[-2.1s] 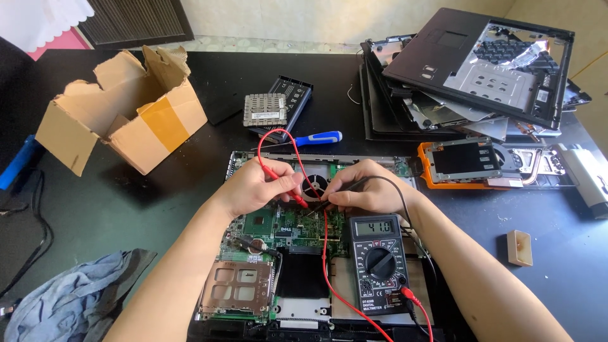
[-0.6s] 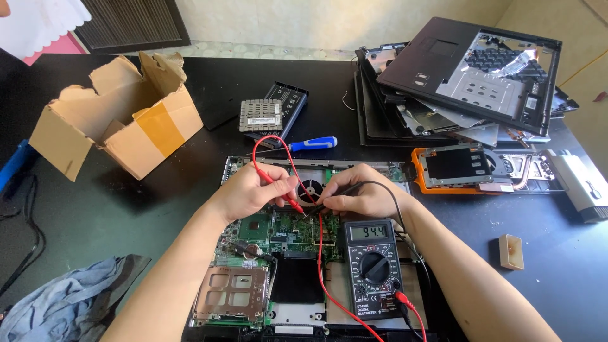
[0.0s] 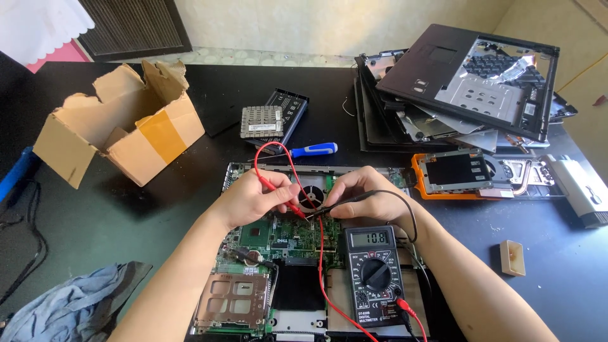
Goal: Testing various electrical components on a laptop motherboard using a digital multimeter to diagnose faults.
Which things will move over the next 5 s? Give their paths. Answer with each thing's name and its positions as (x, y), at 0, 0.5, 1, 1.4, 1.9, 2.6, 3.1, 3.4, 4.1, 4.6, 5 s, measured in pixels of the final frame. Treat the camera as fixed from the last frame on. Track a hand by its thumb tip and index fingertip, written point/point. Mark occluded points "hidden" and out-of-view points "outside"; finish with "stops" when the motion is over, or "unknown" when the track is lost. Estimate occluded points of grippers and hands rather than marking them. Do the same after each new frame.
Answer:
black multimeter probe: (341, 203) (341, 206) (341, 206) (340, 206) (340, 206) (340, 207) (340, 207) (341, 207) (342, 206) (380, 174) (360, 188)
left hand: (302, 186)/(298, 205) (301, 188)/(299, 203) (299, 188)/(304, 196) (297, 177)/(302, 195) (296, 182)/(304, 181) (294, 181)/(295, 176) (295, 187)/(294, 182) stops
right hand: (328, 212)/(323, 205) (323, 216)/(320, 209) (322, 217)/(319, 210) (322, 217)/(318, 210) (323, 215)/(319, 209) (323, 217)/(319, 213) (321, 216)/(319, 212) (324, 216)/(320, 212) (323, 217)/(320, 209) (375, 183)/(369, 174) (355, 193)/(345, 195)

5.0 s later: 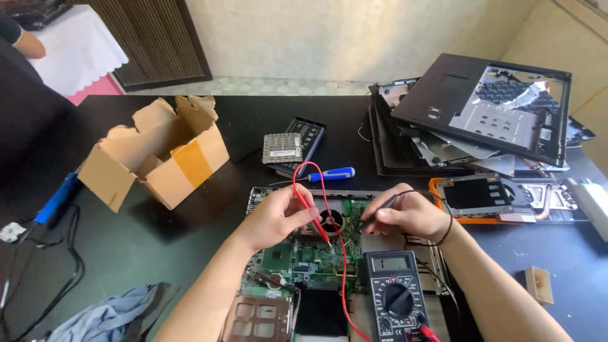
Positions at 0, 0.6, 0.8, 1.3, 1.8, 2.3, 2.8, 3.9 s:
black multimeter probe: (378, 212) (361, 224) stops
left hand: (317, 212)/(312, 208) (321, 211)/(314, 211) (319, 208)/(312, 211) (316, 201)/(316, 214) (317, 207)/(317, 211) (310, 199)/(311, 196) (315, 209)/(311, 199) (315, 212)/(313, 199)
right hand: (374, 217)/(364, 219) (353, 234)/(345, 224) stops

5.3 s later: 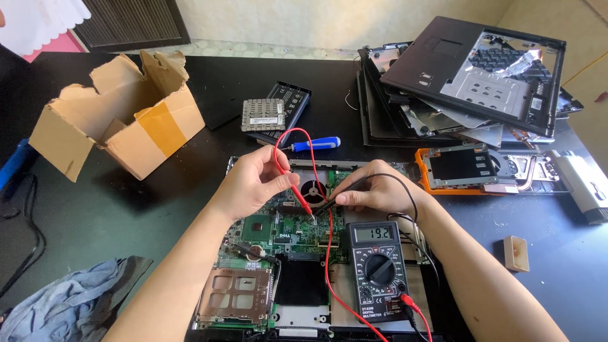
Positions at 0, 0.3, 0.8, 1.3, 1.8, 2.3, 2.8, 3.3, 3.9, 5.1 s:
left hand: (297, 178)/(292, 172) (298, 177)/(291, 172) (298, 179)/(292, 172) (298, 177)/(293, 172) (297, 174)/(293, 169) (298, 173)/(293, 172) (294, 165)/(293, 168) (298, 174)/(292, 173) (298, 174)/(294, 173) (289, 159)/(290, 169)

